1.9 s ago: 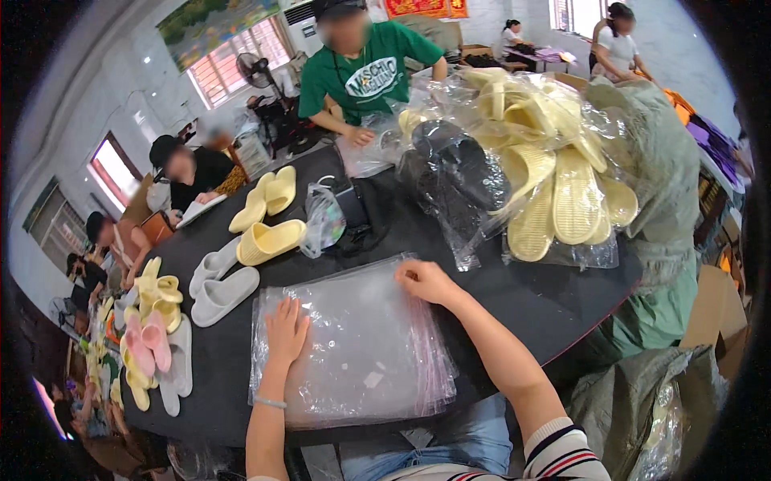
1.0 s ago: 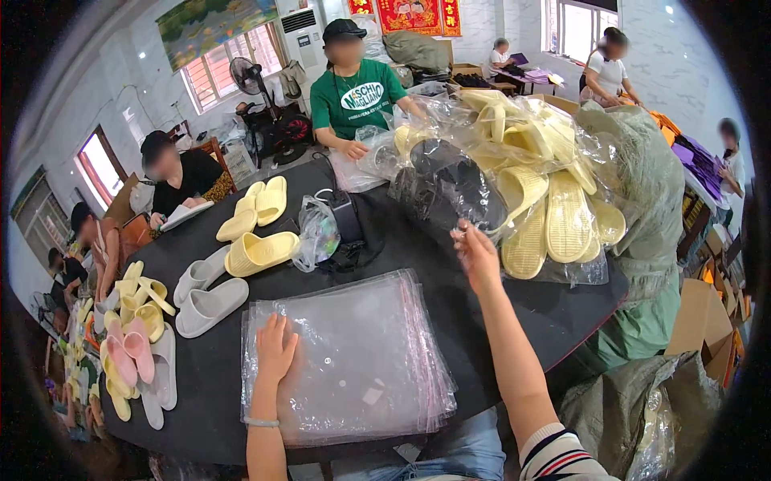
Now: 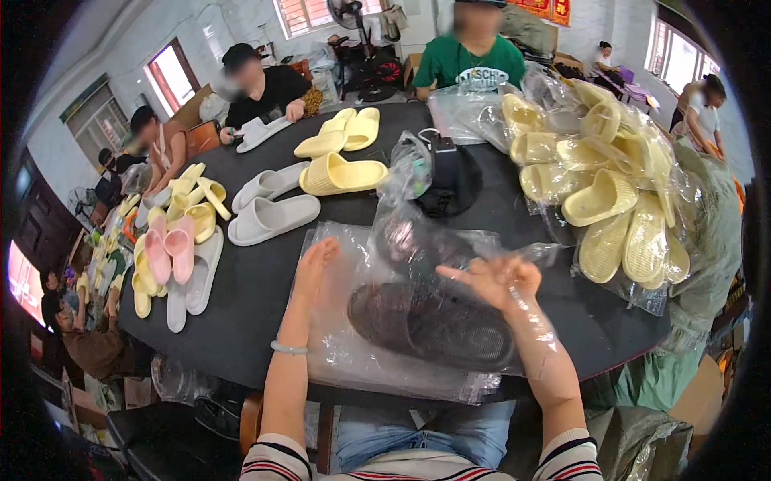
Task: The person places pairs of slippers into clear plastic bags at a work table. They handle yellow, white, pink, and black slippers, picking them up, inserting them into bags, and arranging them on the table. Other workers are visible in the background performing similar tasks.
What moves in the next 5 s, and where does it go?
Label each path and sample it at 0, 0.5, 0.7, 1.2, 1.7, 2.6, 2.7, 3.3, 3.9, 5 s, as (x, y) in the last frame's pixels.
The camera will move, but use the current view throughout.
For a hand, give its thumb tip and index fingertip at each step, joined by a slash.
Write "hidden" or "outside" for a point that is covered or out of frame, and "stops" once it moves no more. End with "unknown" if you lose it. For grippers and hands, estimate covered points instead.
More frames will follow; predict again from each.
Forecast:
pair of black slippers: (428, 295) (416, 307) (415, 298) (396, 300) (399, 303) (395, 309) (394, 309) (391, 303) (426, 301) (568, 322)
clear plastic bag: (440, 295) (428, 300) (429, 291) (409, 296) (413, 302) (405, 309) (405, 309) (402, 306) (413, 296) (396, 297)
left hand: (320, 245)/(331, 239) (361, 272)/(361, 250) (348, 264)/(342, 240) (323, 263)/(316, 247) (328, 263)/(322, 246) (320, 265)/(318, 248) (320, 265)/(318, 248) (328, 269)/(330, 237) (339, 270)/(345, 238) (329, 268)/(327, 250)
right hand: (522, 267)/(525, 269) (505, 268)/(498, 280) (529, 256)/(525, 260) (528, 243)/(514, 263) (481, 245)/(497, 232) (474, 268)/(474, 276) (470, 275)/(467, 280) (399, 334)/(385, 317) (449, 323)/(445, 310) (565, 321)/(568, 313)

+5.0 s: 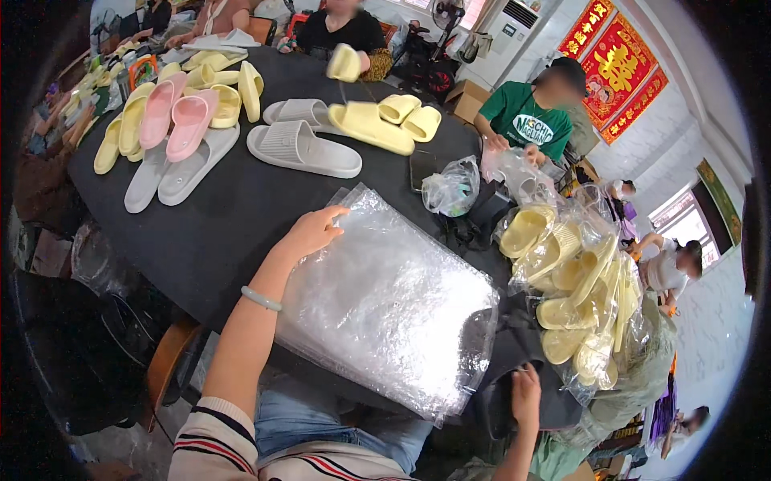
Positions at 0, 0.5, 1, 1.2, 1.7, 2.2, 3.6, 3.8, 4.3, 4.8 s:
pair of black slippers: (512, 379) (458, 308) (388, 299) (388, 299) (386, 300) (353, 291) (135, 129) stops
clear plastic bag: (395, 295) (368, 291) (393, 306) stops
pair of yellow slippers: (540, 242) (540, 242) (540, 242) (540, 242) (540, 242) (540, 242) (540, 242) (540, 242) (540, 242) (556, 263)
clear plastic bag: (540, 245) (540, 245) (540, 245) (540, 245) (540, 245) (540, 245) (540, 245) (540, 245) (540, 245) (561, 263)
left hand: (341, 233)/(346, 213) (340, 237)/(343, 216) (334, 229)/(341, 210) (347, 216)/(354, 196) (402, 302)/(400, 296) (335, 210)/(323, 218) (369, 237)/(369, 209) (365, 238)/(366, 209) (354, 220)/(357, 203) (351, 233)/(358, 220)
right hand: (516, 377)/(518, 372) (486, 341)/(490, 325) (455, 310)/(456, 293) (456, 306)/(454, 297) (449, 308)/(449, 301) (449, 308)/(449, 303) (442, 316)/(455, 292) (442, 315)/(457, 289) (492, 281)/(510, 269) (562, 295)/(577, 289)

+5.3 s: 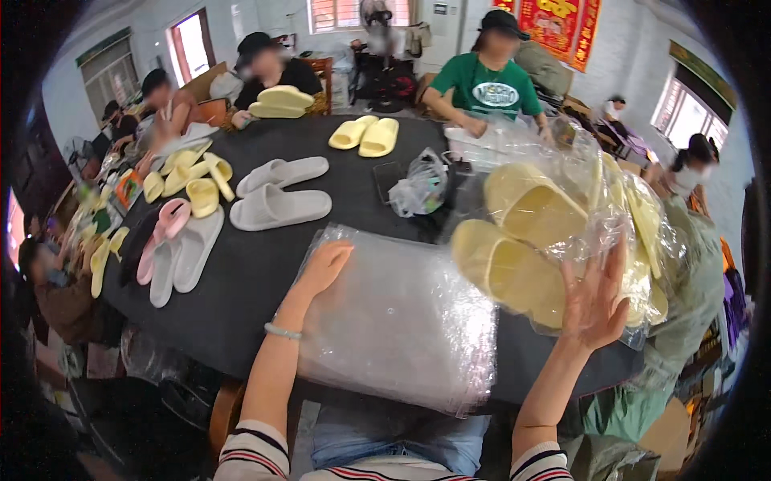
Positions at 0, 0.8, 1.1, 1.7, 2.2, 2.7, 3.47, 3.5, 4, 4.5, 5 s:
pair of yellow slippers: (524, 240) (387, 294) (392, 296) (385, 305) (386, 315) (393, 309) (577, 297) (581, 298) (395, 317) stops
clear plastic bag: (530, 234) (405, 294) (409, 294) (405, 304) (406, 314) (408, 309) (385, 308) (387, 308) (396, 315) stops
left hand: (349, 255)/(351, 247) (323, 245)/(319, 228) (321, 248)/(321, 229) (325, 246)/(318, 230) (330, 250)/(323, 232) (333, 253)/(330, 234) (320, 249)/(323, 237) (320, 250)/(322, 238) (328, 260)/(332, 246) (347, 276)/(344, 268) (355, 278)/(353, 276)
right hand: (624, 291)/(613, 229) (485, 299)/(503, 284) (513, 333)/(534, 313) (447, 326)/(438, 297) (433, 340)/(432, 316) (392, 312)/(389, 292) (582, 297)/(581, 282) (582, 292)/(581, 275) (415, 312)/(406, 297) (454, 293)/(447, 289) (448, 294)/(443, 291)

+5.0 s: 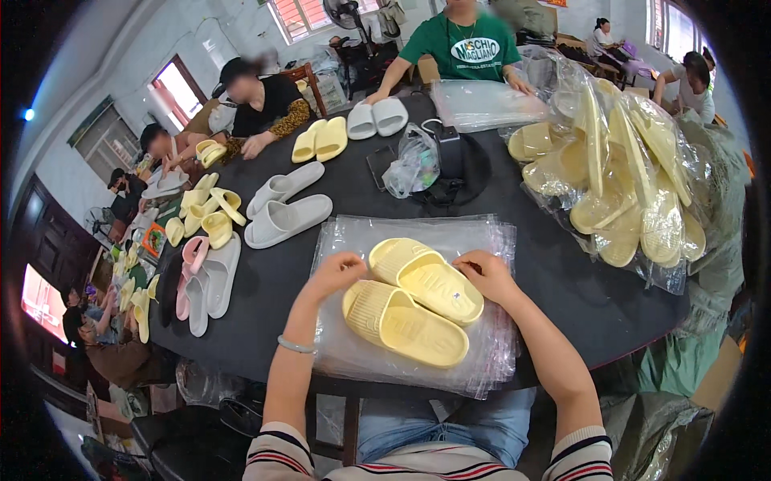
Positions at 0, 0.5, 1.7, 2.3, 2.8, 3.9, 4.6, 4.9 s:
pair of yellow slippers: (413, 301) (297, 226) (246, 157) stops
pair of yellow slippers: (612, 144) (612, 144) (612, 144) (612, 144) (612, 144) (613, 152) (434, 278) (434, 289)
clear plastic bag: (612, 148) (612, 148) (612, 148) (612, 148) (612, 148) (613, 156) (431, 290) (441, 297)
left hand: (365, 270)/(363, 268) (246, 152)/(249, 156) (380, 268)/(372, 242) (306, 284)/(305, 273) (314, 297)/(306, 277) unknown
right hand: (462, 267)/(457, 264) (464, 271)/(459, 266) (466, 269)/(460, 254) (519, 210)/(515, 198) (516, 220)/(511, 215) (584, 207)/(596, 188) (519, 228)/(502, 210) (533, 220)/(524, 241)

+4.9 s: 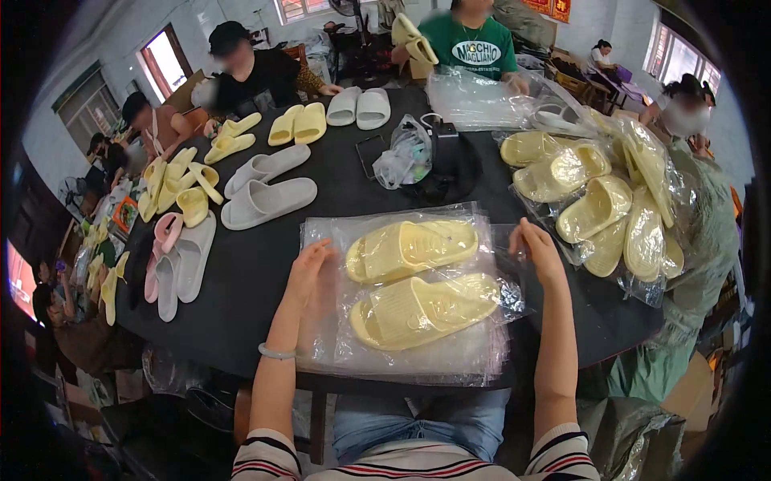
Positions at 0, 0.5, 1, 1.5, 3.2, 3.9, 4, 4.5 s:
pair of yellow slippers: (419, 284) (410, 277) (395, 287) (400, 288) (539, 289) (415, 289) (413, 298) (414, 298)
clear plastic bag: (428, 292) (417, 288) (406, 293) (407, 293) (394, 292) stops
left hand: (324, 249)/(327, 239) (325, 255)/(320, 233) (322, 259)/(316, 239) (322, 263)/(318, 237) (322, 273)/(321, 230) (327, 269)/(325, 236) (327, 267)/(325, 235) (323, 273)/(319, 233)
right hand: (523, 222)/(511, 242) (517, 272)/(500, 288) (464, 285)/(447, 267) (496, 266)/(499, 263) (541, 294)/(537, 287) (423, 300)/(413, 289) (421, 308)/(408, 297) (472, 249)/(465, 241)

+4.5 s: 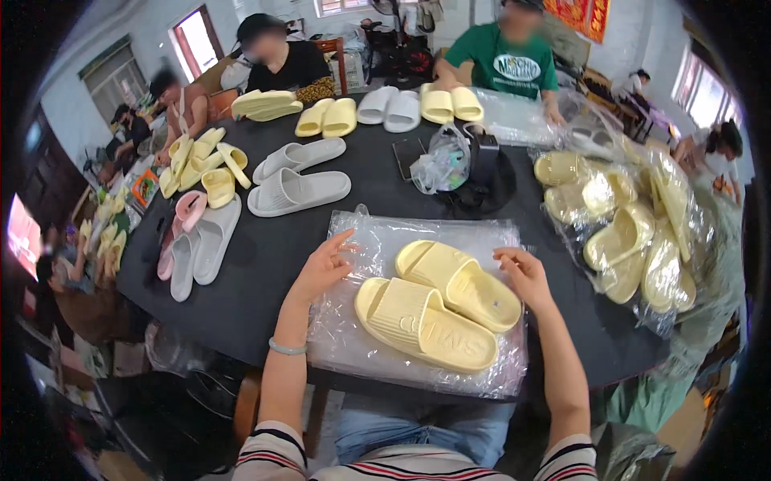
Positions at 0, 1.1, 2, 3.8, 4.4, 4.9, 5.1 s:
pair of yellow slippers: (438, 305) (441, 303) (208, 161) stops
left hand: (351, 270)/(350, 230) (445, 322)/(443, 319) (181, 110)/(177, 103) (347, 307)/(340, 272) stops
right hand: (500, 262)/(494, 254) (482, 268)/(480, 265) (485, 274)/(483, 267) (463, 330)/(458, 281) (497, 303)/(482, 289) (583, 231)/(578, 229) (589, 230)/(594, 219)

